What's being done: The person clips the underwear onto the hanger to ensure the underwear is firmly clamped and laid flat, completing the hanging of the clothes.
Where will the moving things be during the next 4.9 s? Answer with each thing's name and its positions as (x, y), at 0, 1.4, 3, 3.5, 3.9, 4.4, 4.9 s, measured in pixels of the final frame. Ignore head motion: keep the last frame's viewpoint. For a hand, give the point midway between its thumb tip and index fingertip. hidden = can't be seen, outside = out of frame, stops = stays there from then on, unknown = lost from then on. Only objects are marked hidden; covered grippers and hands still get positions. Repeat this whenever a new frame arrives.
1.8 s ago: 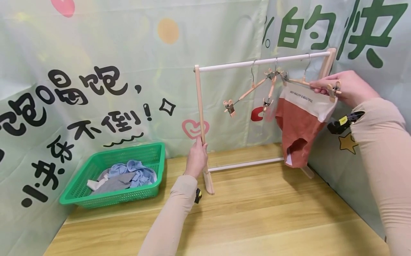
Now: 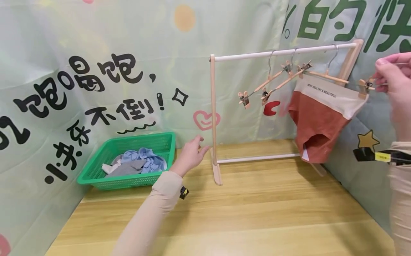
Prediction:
gray underwear with white waistband: (127, 169) (127, 169) hidden hidden (135, 165) (136, 163) (128, 154)
left hand: (210, 144) (150, 159) unknown
right hand: (381, 60) (216, 153) (178, 180) (179, 183) (180, 185) (184, 185) (187, 185)

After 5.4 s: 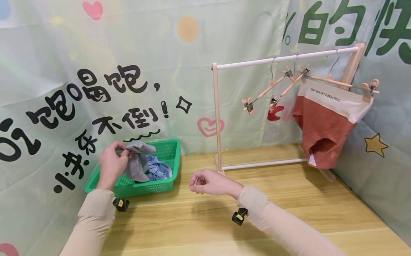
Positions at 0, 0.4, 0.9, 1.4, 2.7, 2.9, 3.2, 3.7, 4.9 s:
gray underwear with white waistband: (137, 160) (152, 154) (177, 153) (199, 181) (210, 193) (207, 191) (209, 197) (208, 199) (213, 186)
left hand: (128, 150) (142, 142) (168, 139) (186, 165) (197, 187) (193, 170) (198, 178) (196, 191) (192, 204)
right hand: (194, 191) (195, 185) (201, 169) (224, 176) (242, 187) (238, 169) (236, 182) (237, 189) (214, 221)

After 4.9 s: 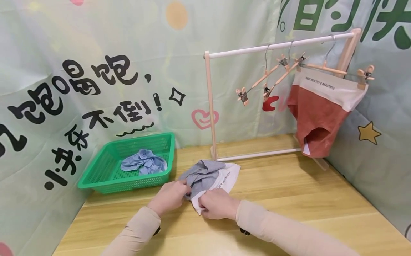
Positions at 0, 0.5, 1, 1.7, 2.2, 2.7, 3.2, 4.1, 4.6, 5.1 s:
gray underwear with white waistband: (209, 179) (213, 179) (216, 181) (214, 185) (208, 187) (208, 187) (207, 185) (209, 199) (209, 198) (216, 202)
left hand: (187, 197) (186, 180) (197, 189) (193, 192) (181, 202) (196, 206) (214, 214) (203, 231) (222, 238) (232, 228)
right hand: (210, 213) (249, 192) (251, 188) (242, 195) (243, 191) (244, 189) (247, 187) (245, 195) (236, 181) (245, 185)

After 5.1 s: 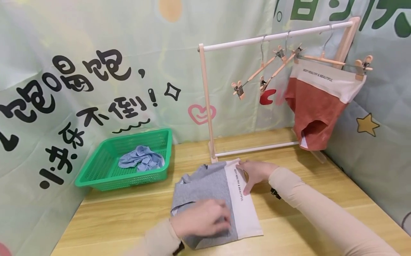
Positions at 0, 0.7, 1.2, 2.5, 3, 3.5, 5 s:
gray underwear with white waistband: (214, 197) (214, 204) (211, 198) (213, 205) (213, 206) stops
left hand: (230, 223) (209, 166) (205, 160) (183, 199) (193, 188) (212, 184) (217, 184)
right hand: (243, 180) (231, 199) (202, 249) (242, 197) (230, 172) (237, 165) (232, 181)

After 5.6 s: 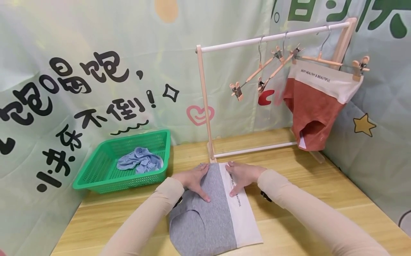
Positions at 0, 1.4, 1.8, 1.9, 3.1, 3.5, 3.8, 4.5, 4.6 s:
wooden clip hanger: (280, 67) (280, 67) (280, 67) (280, 67) (282, 67) (291, 66) (297, 66) (302, 58) (303, 57)
right hand: (231, 181) (238, 155) (265, 120) (269, 113) (274, 87) (308, 81) (318, 82) (321, 71) (321, 69)

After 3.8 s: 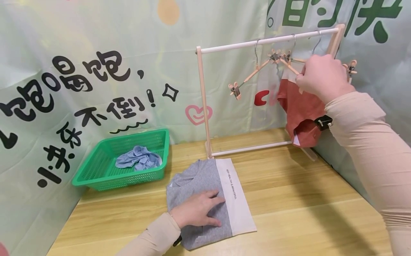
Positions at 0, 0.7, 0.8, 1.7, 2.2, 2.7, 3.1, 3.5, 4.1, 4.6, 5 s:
wooden clip hanger: (291, 68) (296, 61) (296, 60) (304, 65) (295, 85) (290, 101) (279, 115) (259, 145) (249, 167) (248, 171) (249, 177)
right hand: (310, 83) (312, 72) (313, 71) (325, 81) (316, 103) (310, 121) (296, 136) (277, 162) (265, 183) (262, 195) (262, 205)

